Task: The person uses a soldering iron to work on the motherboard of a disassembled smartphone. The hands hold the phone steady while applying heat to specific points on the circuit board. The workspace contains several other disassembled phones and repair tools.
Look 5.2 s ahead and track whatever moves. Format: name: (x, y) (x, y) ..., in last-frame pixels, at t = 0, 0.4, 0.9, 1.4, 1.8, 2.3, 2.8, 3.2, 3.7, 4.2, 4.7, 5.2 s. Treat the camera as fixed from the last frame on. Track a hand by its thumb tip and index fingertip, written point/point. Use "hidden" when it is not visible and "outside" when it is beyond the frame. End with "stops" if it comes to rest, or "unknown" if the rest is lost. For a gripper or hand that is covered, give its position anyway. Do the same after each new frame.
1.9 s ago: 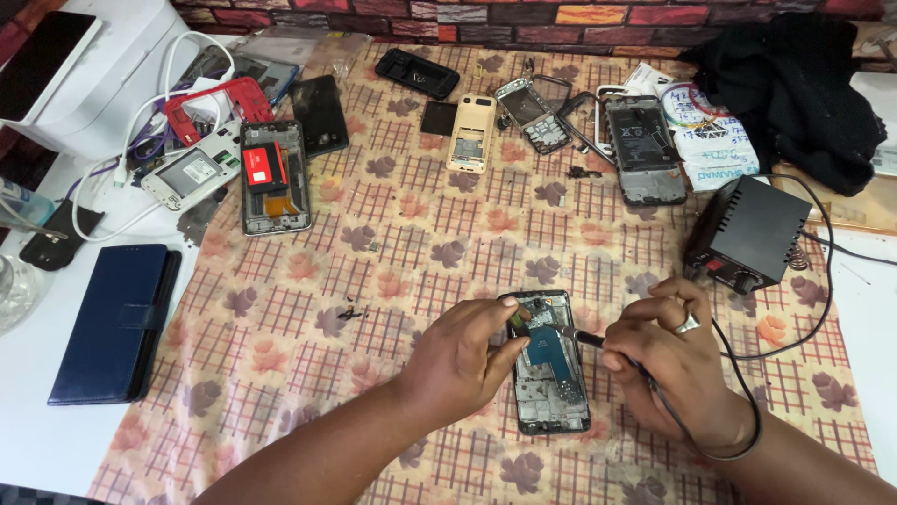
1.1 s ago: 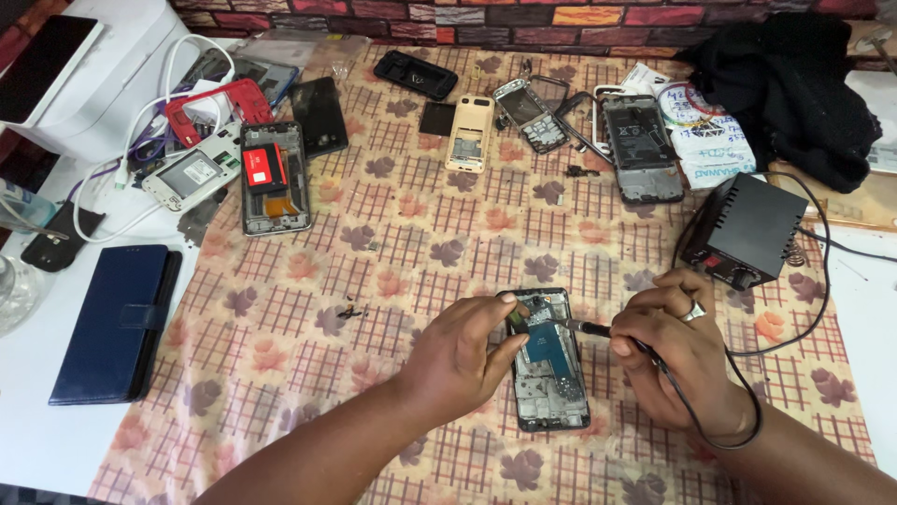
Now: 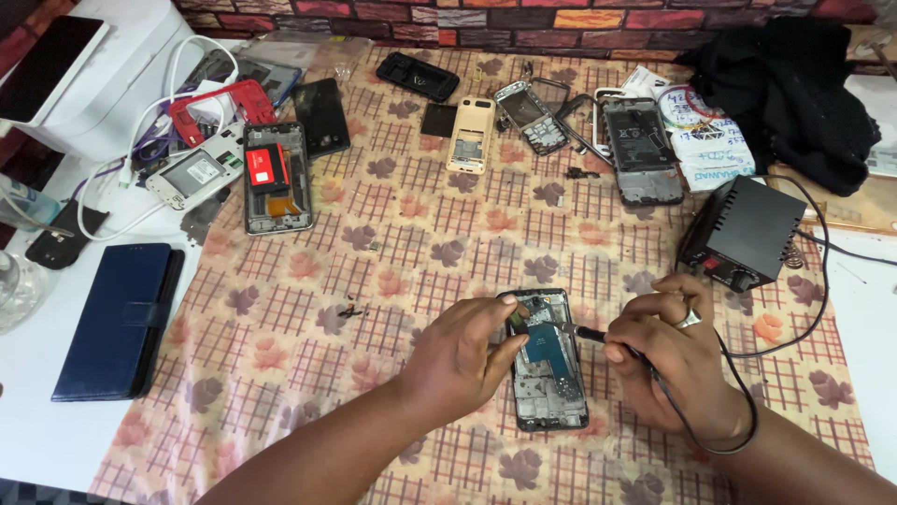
black corded soldering iron: (614, 341) (618, 338) (619, 338) (627, 330) (621, 330) (620, 331) (621, 329) (620, 329) (622, 327) (621, 327) (616, 336) (624, 326)
right hand: (608, 337)/(611, 336) (615, 337)/(616, 336) (616, 334)/(616, 336) (626, 323)/(628, 319) (620, 325)/(622, 322) (617, 328)/(620, 325) (618, 327)/(623, 322) (618, 324)/(619, 322) (620, 324)/(623, 318) (618, 324)/(622, 319) (617, 333)/(616, 332) (624, 322)/(625, 317)

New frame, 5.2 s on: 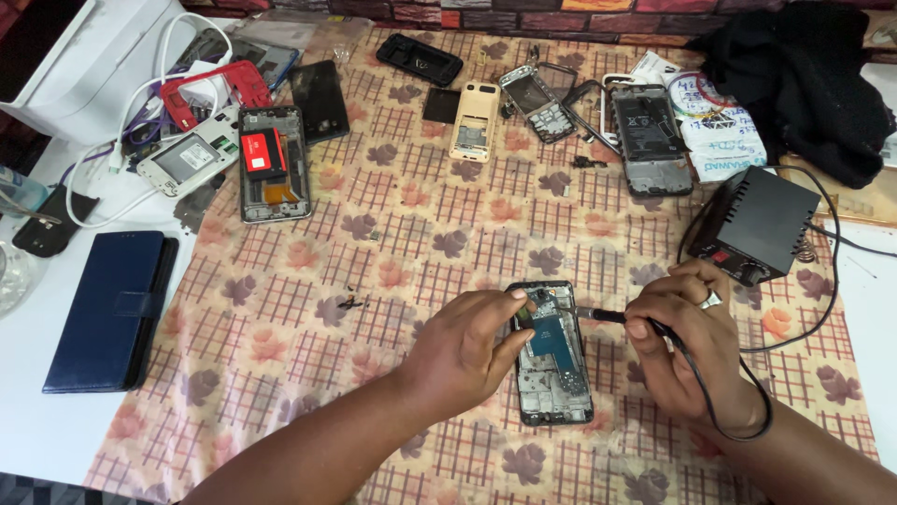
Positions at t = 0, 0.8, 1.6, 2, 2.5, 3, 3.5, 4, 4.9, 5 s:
black corded soldering iron: (631, 320) (628, 321) (627, 322) (627, 320) (627, 320) (625, 324) (626, 321) (635, 300) (615, 262) (618, 271)
small green component: (523, 317) (522, 318) (524, 318) (522, 316) (524, 317) (524, 315) (525, 309) (527, 293) (505, 280) (503, 282)
left hand: (529, 337)/(514, 302) (528, 336)/(512, 304) (526, 336)/(514, 303) (528, 336)/(513, 303) (530, 336)/(515, 301) (529, 336)/(514, 301) (529, 330)/(516, 291) (532, 309)/(521, 273) (514, 298)/(497, 266) (513, 300)/(493, 266)
right hand: (630, 316)/(631, 311) (624, 319)/(628, 314) (625, 319)/(628, 314) (624, 318)/(627, 313) (623, 317)/(628, 312) (622, 321)/(627, 319) (623, 321)/(628, 320) (638, 295)/(638, 294) (629, 267)/(629, 252) (631, 279)/(630, 263)

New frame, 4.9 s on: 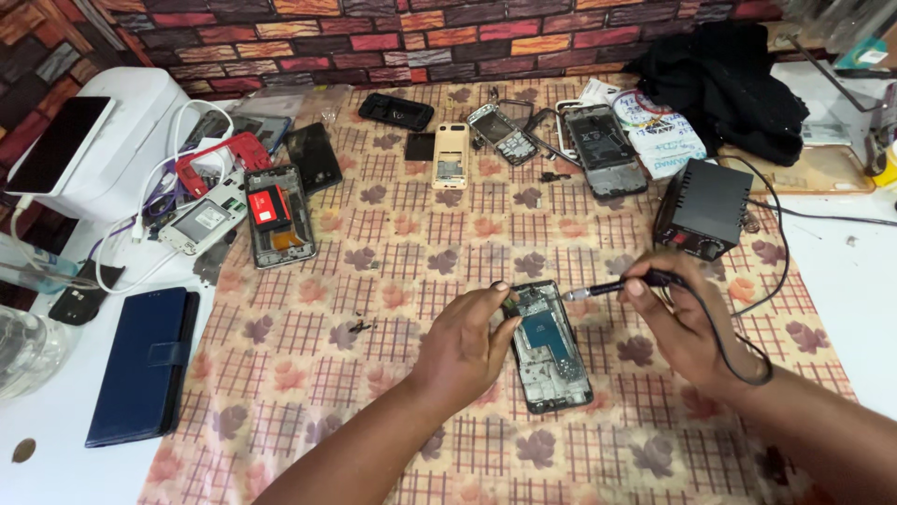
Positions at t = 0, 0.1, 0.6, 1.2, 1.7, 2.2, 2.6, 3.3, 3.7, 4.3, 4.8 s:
black corded soldering iron: (621, 285) (624, 293) (647, 318) (655, 323) (656, 335) (641, 366) (635, 371) (646, 353) (647, 350) (647, 352) (640, 360)
small green component: (509, 304) (507, 307) (504, 324) (509, 322) (519, 330) (528, 330) stops
left hand: (518, 322)/(500, 291) (517, 324)/(496, 292) (514, 344)/(490, 293) (518, 347)/(493, 300) (526, 350)/(507, 309) (532, 350)/(516, 311) stops
right hand: (636, 291)/(635, 274) (637, 302)/(635, 285) (667, 322)/(664, 307) (678, 327)/(673, 313) (676, 347)/(674, 325) (645, 384)/(656, 370) (642, 403)/(650, 374) (660, 369)/(667, 353) (661, 360)/(667, 349) (662, 362)/(664, 352) (649, 374)/(652, 361)

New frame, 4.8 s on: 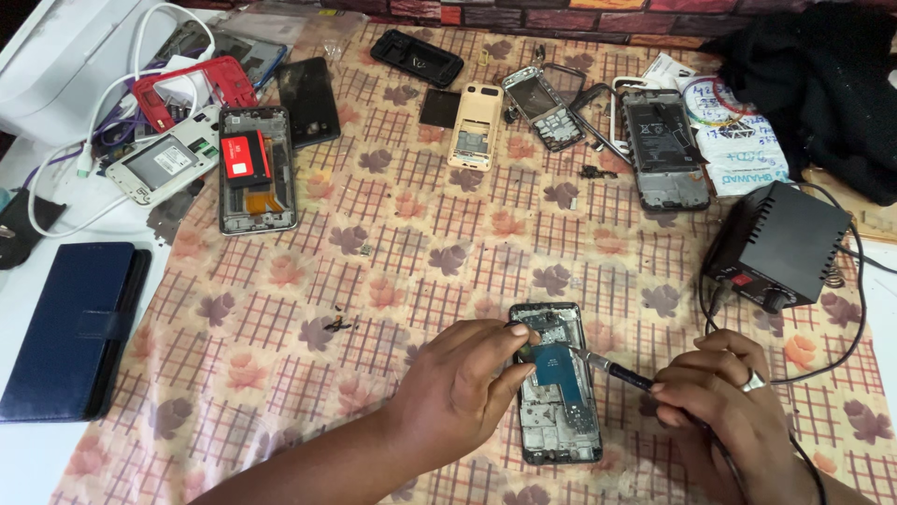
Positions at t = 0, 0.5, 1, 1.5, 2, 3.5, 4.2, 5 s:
black corded soldering iron: (645, 383) (630, 400) (653, 369) stops
right hand: (654, 398)/(658, 386) (635, 428)/(645, 411) (674, 377)/(671, 369) (662, 388)/(665, 374) (655, 382)/(658, 368) (669, 387)/(671, 379) (655, 389)/(664, 382) (656, 380)/(662, 369)

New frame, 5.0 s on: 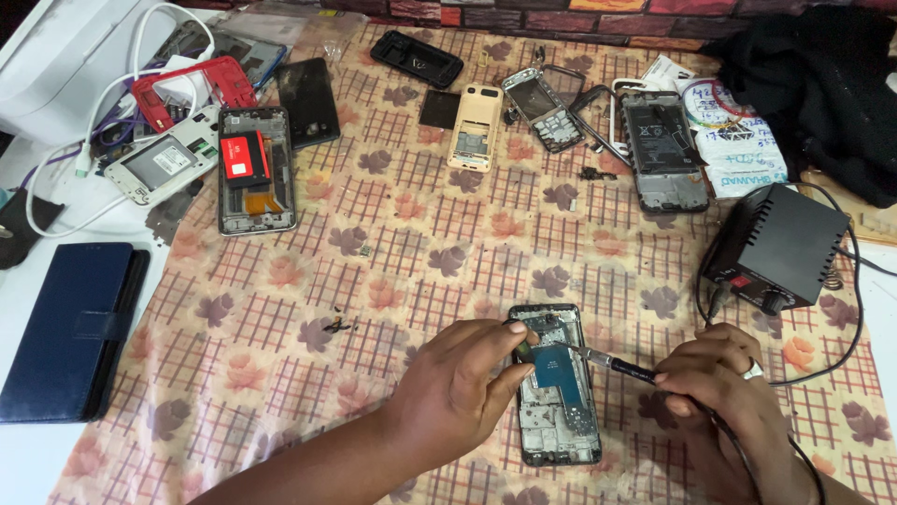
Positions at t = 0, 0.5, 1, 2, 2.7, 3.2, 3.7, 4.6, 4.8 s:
black corded soldering iron: (648, 375) (626, 408) (618, 370) (631, 327) (624, 341) (614, 369) (622, 358) stops
right hand: (655, 380)/(661, 370) (633, 447)/(642, 431) (629, 405)/(628, 382) (642, 322)/(635, 315) (623, 338)/(630, 331) (603, 374)/(612, 365) (620, 358)/(629, 346) (615, 361)/(624, 351) (612, 362)/(620, 349)

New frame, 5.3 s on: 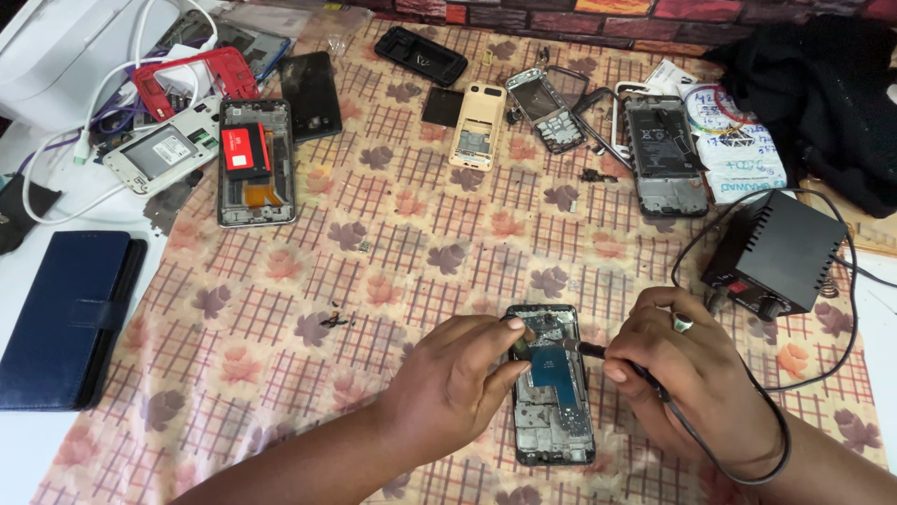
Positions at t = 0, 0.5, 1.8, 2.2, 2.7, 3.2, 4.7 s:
right hand: (604, 361)/(615, 355) (614, 352)/(619, 343) (597, 371)/(608, 367) (623, 346)/(623, 340) (606, 356)/(608, 349) stops

